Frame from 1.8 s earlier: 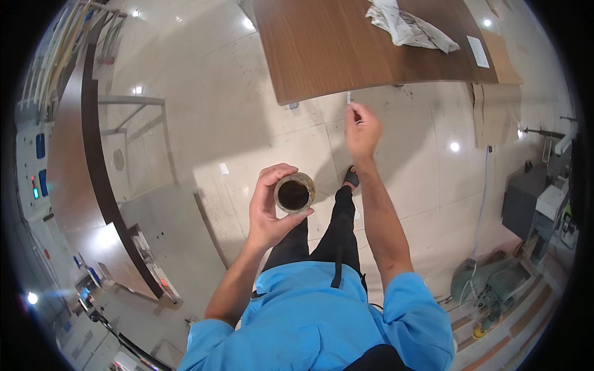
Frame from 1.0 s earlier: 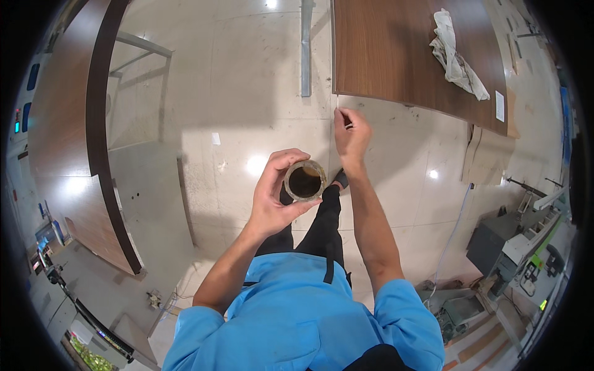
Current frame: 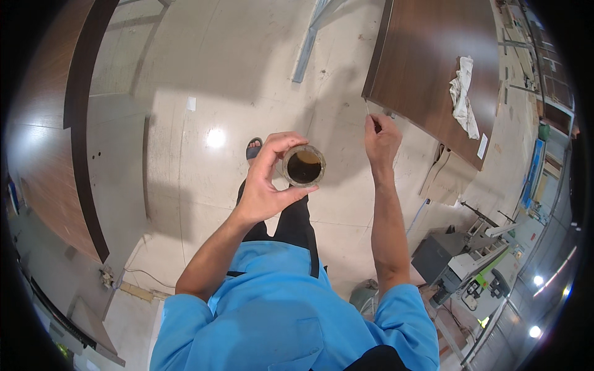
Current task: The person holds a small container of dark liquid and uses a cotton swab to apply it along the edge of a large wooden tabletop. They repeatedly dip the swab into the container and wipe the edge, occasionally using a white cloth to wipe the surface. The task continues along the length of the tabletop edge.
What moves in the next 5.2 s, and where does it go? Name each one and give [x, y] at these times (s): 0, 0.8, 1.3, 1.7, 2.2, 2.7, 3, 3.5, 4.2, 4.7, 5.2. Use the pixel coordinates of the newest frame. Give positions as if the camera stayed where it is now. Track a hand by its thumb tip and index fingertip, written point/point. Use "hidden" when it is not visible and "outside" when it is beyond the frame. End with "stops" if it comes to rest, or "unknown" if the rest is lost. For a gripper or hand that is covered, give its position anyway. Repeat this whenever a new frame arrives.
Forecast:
small jar of dark liquid: [303, 165] [311, 173] [319, 179] [326, 186] [373, 231] [406, 232] [419, 231] [379, 203] [336, 170] [375, 163] [390, 161]
cotton swab: [368, 108] [369, 103] [368, 102] [367, 125] [397, 196] [426, 210] [429, 210] [383, 171] [311, 140] [360, 129] [391, 124]
stained white cloth: [463, 97] [463, 97] [463, 97] [463, 97] [463, 97] [463, 97] [463, 97] [463, 97] [460, 93] [466, 77] [468, 88]
left hand: [313, 189]/[301, 142] [320, 197]/[310, 150] [326, 203]/[318, 155] [334, 211]/[332, 161] [364, 252]/[388, 214] [396, 252]/[415, 215] [409, 249]/[429, 218] [373, 221]/[394, 186] [350, 191]/[333, 142] [387, 182]/[369, 129] [404, 187]/[379, 119]
right hand: [369, 118]/[370, 117] [376, 110]/[375, 111] [375, 109]/[375, 109] [372, 139]/[368, 140] [397, 211]/[397, 207] [427, 218]/[423, 216] [431, 216]/[425, 212] [417, 172]/[418, 166] [466, 105]/[467, 105] [450, 83]/[453, 79] [461, 107]/[462, 102]

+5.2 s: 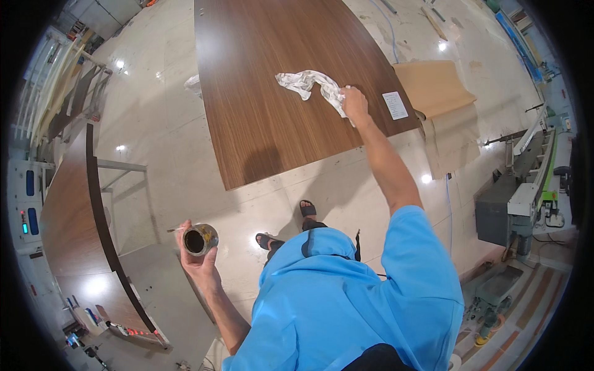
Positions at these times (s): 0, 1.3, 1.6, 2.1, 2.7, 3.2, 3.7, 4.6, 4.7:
small jar of dark liquid: [200, 239] [188, 268] [176, 285] [165, 279] stops
cotton swab: [176, 229] [165, 262] [156, 279] [149, 271] [147, 268] stops
stained white cloth: [317, 86] [373, 142] [256, 179] [233, 243] [249, 209] [234, 196] [235, 194] [241, 198] [243, 197]
left hand: [216, 247]/[187, 224] [206, 274]/[175, 256] [190, 289]/[166, 274] [177, 286]/[158, 267] [176, 286]/[158, 264] stops
right hand: [345, 99]/[342, 93] [381, 149]/[383, 137] [262, 189]/[259, 174] [242, 240]/[242, 231] [253, 199]/[257, 194] [243, 184]/[246, 180] [245, 181]/[248, 178] [248, 185]/[251, 182] [250, 186]/[254, 183]

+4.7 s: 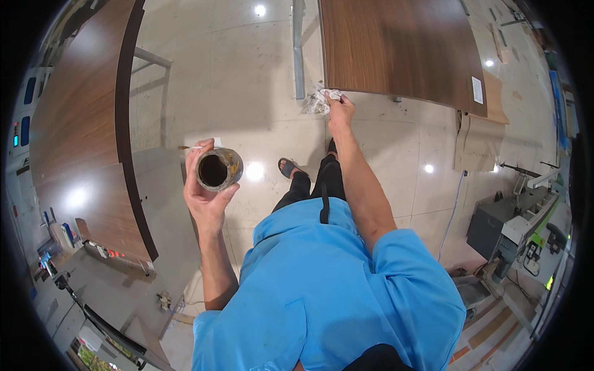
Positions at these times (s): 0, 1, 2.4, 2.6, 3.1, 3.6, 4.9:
small jar of dark liquid: [219, 169] [215, 158] [262, 86] [242, 89] [215, 52] outside outside
cotton swab: [190, 147] [191, 137] [236, 59] [213, 70] [197, 37] outside outside
stained white cloth: [321, 101] [446, 99] [452, 83] [423, 69] [323, 37] [321, 15] outside
left hand: [240, 186]/[210, 146] [235, 176]/[206, 135] [285, 101]/[245, 65] [263, 103]/[225, 72] [231, 67]/[211, 37] outside outside
right hand: [324, 95]/[327, 93] [440, 98]/[442, 99] [451, 97]/[454, 92] [425, 84]/[425, 78] [322, 45]/[322, 38] [323, 12]/[322, 10] outside

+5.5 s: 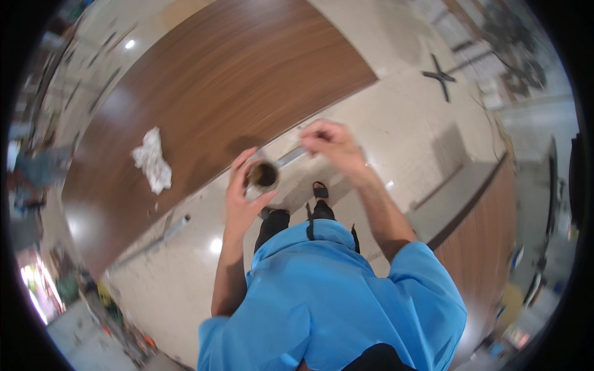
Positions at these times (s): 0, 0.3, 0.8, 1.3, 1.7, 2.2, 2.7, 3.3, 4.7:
small jar of dark liquid: [263, 175] [284, 164] [263, 178] [237, 192] [244, 187] [240, 194] [234, 198] [237, 198] [238, 209]
cotton swab: [299, 135] [304, 154] [274, 179] [240, 200] [248, 195] [242, 203] [231, 212] [233, 214] [240, 229]
left hand: [277, 192]/[262, 161] [293, 177]/[277, 146] [275, 190]/[256, 162] [252, 203]/[229, 181] [259, 198]/[236, 176] [256, 207]/[235, 182] [248, 212]/[227, 189] [250, 211]/[229, 189] [252, 220]/[229, 198]
right hand: [302, 141]/[300, 138] [328, 148]/[325, 144] [288, 176]/[284, 175] [269, 201]/[259, 201] [275, 195]/[267, 195] [266, 204]/[258, 204] [259, 212]/[249, 215] [264, 217]/[254, 219] [270, 233]/[261, 235]

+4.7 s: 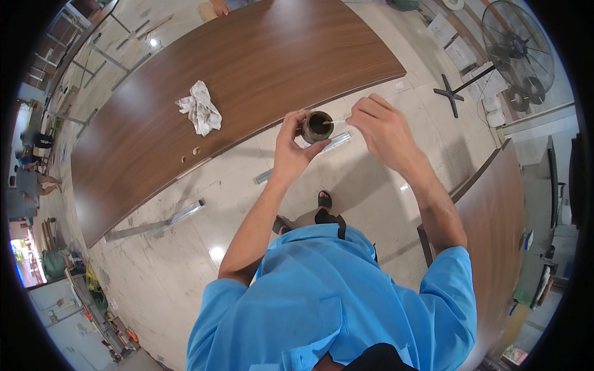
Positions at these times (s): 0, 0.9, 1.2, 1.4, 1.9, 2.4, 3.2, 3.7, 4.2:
small jar of dark liquid: [317, 126] [328, 117] [326, 115] [321, 114] [231, 157] [204, 198] [277, 184] [316, 155] [323, 149]
cotton swab: [335, 122] [344, 112] [342, 114] [338, 111] [229, 116] [200, 127] [408, 116] [411, 85] [409, 82]
stained white cloth: [200, 109] [200, 109] [200, 109] [200, 109] [200, 109] [194, 132] [395, 128] [403, 97] [403, 95]
left hand: [326, 140]/[313, 113] [340, 131]/[323, 104] [337, 128]/[321, 102] [331, 127]/[314, 102] [245, 166]/[222, 150] [219, 202]/[196, 190] [286, 200]/[275, 170] [327, 171]/[311, 144] [335, 164]/[317, 138]
right hand: [362, 126]/[357, 122] [360, 118]/[357, 113] [351, 116]/[348, 114] [348, 117]/[345, 115] [234, 116]/[230, 116] [204, 130]/[204, 130] [404, 123]/[404, 120] [411, 90]/[412, 89] [409, 88]/[409, 86]

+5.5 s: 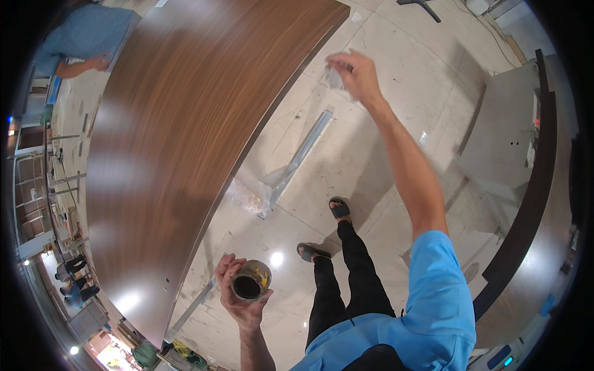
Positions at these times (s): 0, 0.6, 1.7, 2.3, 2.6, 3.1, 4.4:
small jar of dark liquid: [251, 280] [244, 294] [247, 310] [245, 317] [242, 308] [241, 296] [241, 286]
cotton swab: [323, 61] [313, 60] [263, 140] [280, 106] [293, 84] [285, 96] [291, 86]
stained white cloth: [337, 78] [309, 96] [279, 170] [281, 137] [292, 125] [306, 119] [304, 113]
left hand: [278, 292]/[239, 263] [271, 306]/[232, 279] [271, 319]/[237, 298] [269, 325]/[235, 304] [266, 319]/[231, 294] [265, 307]/[231, 280] [266, 298]/[231, 269]
right hand: [335, 61]/[331, 56] [328, 75]/[325, 70] [282, 138]/[277, 136] [291, 121]/[289, 115] [306, 98]/[303, 93] stops

